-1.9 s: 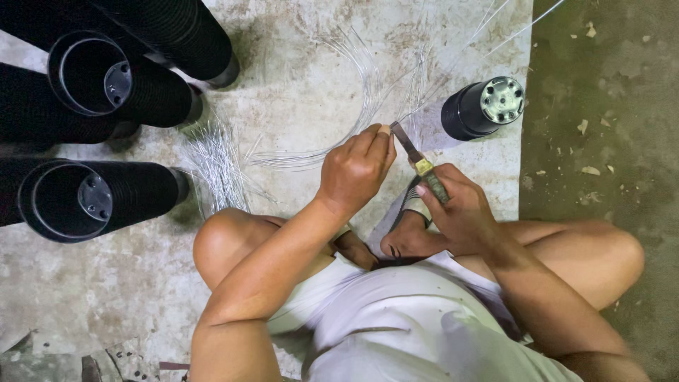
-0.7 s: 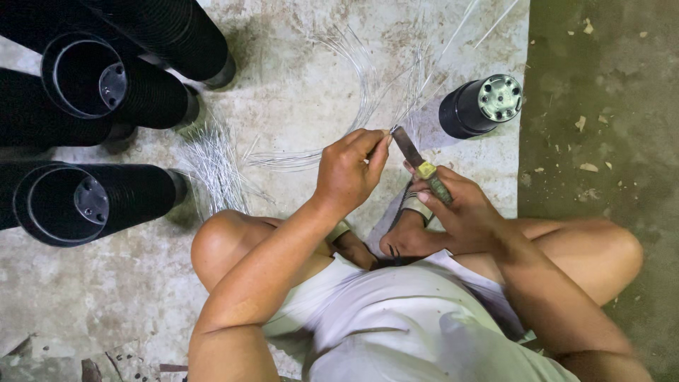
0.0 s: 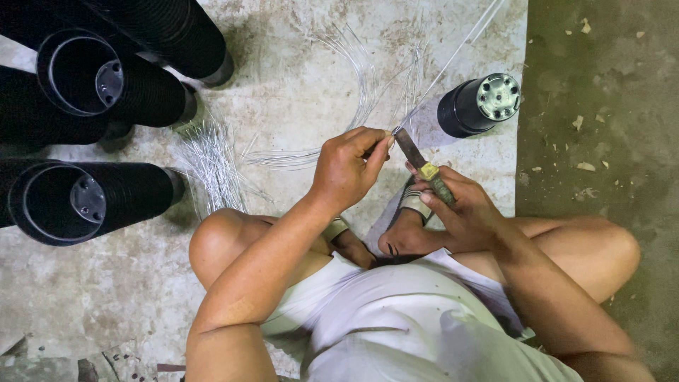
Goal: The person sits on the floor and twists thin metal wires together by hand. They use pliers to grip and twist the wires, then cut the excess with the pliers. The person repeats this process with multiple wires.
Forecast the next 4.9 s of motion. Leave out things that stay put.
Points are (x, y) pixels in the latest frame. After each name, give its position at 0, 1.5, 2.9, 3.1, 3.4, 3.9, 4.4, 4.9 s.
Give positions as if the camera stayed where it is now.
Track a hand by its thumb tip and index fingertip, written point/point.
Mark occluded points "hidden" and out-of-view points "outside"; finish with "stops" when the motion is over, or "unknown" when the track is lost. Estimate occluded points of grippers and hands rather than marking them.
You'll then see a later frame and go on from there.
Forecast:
pliers with yellow and pink handles: (426, 170) (427, 174) (435, 175) (435, 177) (436, 181) (437, 185) (448, 177) (440, 182)
bunch of thin metal wires with hook: (450, 64) (443, 66) (459, 67) (465, 69) (442, 96) (431, 107) (427, 59) (472, 69)
left hand: (389, 141)/(389, 138) (390, 147)/(389, 139) (394, 147)/(397, 153) (394, 150)/(398, 157) (396, 153)/(400, 162) (398, 161)/(401, 169) (394, 152)/(395, 139) (387, 162)/(394, 138)
right hand: (426, 198)/(415, 186) (425, 203)/(419, 196) (431, 198)/(422, 184) (431, 198)/(423, 186) (431, 202)/(426, 192) (431, 200)/(425, 189) (440, 198)/(435, 186) (438, 205)/(432, 187)

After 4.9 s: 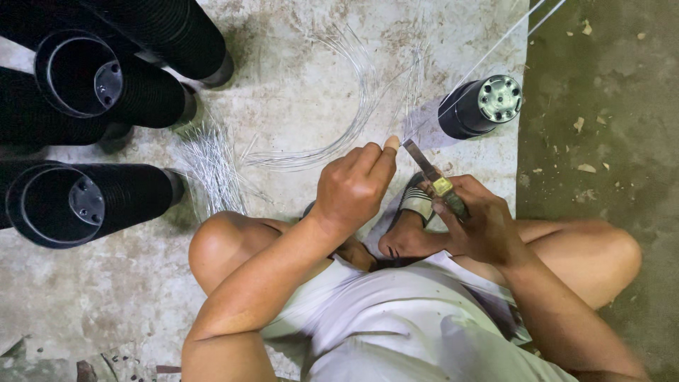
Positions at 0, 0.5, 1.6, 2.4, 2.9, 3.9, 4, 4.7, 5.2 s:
pliers with yellow and pink handles: (439, 184) (436, 184) (435, 174) (432, 177) (468, 118) (462, 109) (456, 123) (437, 189) (435, 190)
bunch of thin metal wires with hook: (472, 71) (498, 85) (483, 90) (470, 89) (436, 113) (491, 81) (495, 84) (513, 79) (487, 76)
left hand: (387, 164)/(393, 140) (385, 161)/(392, 137) (383, 162)/(389, 137) (381, 158)/(384, 141) (398, 166)/(400, 160) (405, 163)/(411, 163) (402, 161)/(406, 156) (399, 162)/(399, 152) (396, 159)/(397, 154)
right hand: (437, 207)/(432, 188) (437, 205)/(435, 186) (443, 203)/(449, 176) (441, 208)/(446, 183) (439, 160)/(428, 152) (432, 150)/(420, 151) (435, 161)/(421, 159) (428, 210)/(417, 192) (430, 213)/(418, 199)

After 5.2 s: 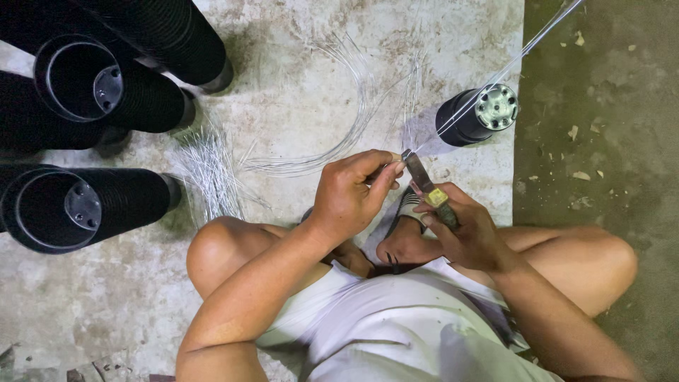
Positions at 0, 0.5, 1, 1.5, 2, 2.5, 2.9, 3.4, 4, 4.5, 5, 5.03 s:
bunch of thin metal wires with hook: (487, 85) (485, 91) (465, 82) (458, 93) (486, 85) (491, 84) (505, 85) (510, 95) (510, 92) (481, 80) (497, 84) (498, 86)
left hand: (397, 166)/(398, 160) (395, 167)/(398, 162) (397, 167)/(398, 162) (398, 167)/(399, 163) (394, 165)/(394, 159) (391, 166)/(392, 157) (389, 159)/(394, 143) (391, 166)/(403, 146) (392, 164)/(400, 149) (382, 152)/(390, 139) (382, 153)/(385, 146) (382, 153)/(385, 146)
right hand: (429, 219)/(418, 205) (428, 215)/(423, 208) (423, 219)/(415, 210) (423, 211)/(420, 212) (427, 217)/(414, 195) (426, 218)/(414, 201) (442, 241)/(425, 238) (454, 241)/(435, 239) (453, 237)/(439, 245) (442, 232)/(429, 237) (421, 217)/(409, 199) (420, 217)/(408, 199)

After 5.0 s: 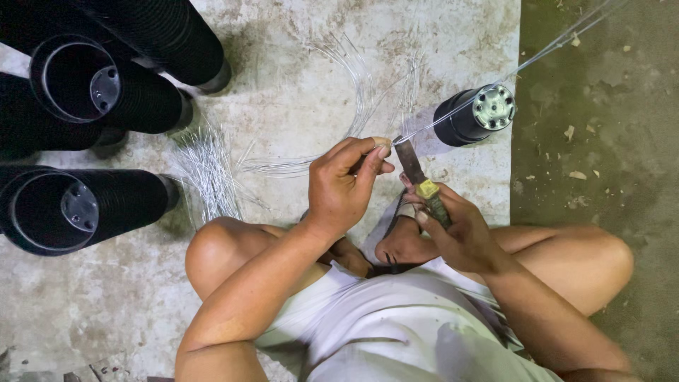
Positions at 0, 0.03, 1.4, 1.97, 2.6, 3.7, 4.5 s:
pliers with yellow and pink handles: (426, 189) (426, 190) (424, 187) (427, 187) (430, 187) (430, 185) (451, 93)
bunch of thin metal wires with hook: (495, 84) (496, 87) (459, 77) (467, 73) (438, 72) (403, 67) (434, 92)
left hand: (382, 152)/(384, 145) (382, 152)/(384, 145) (388, 154)/(385, 145) (387, 159)/(390, 145) (386, 160)/(387, 147) (388, 155)/(395, 148) (398, 161)/(402, 165)
right hand: (419, 216)/(408, 198) (419, 216)/(407, 198) (416, 211)/(412, 200) (418, 213)/(406, 193) (425, 215)/(417, 210) (426, 211)/(415, 205) (415, 134)/(413, 130)

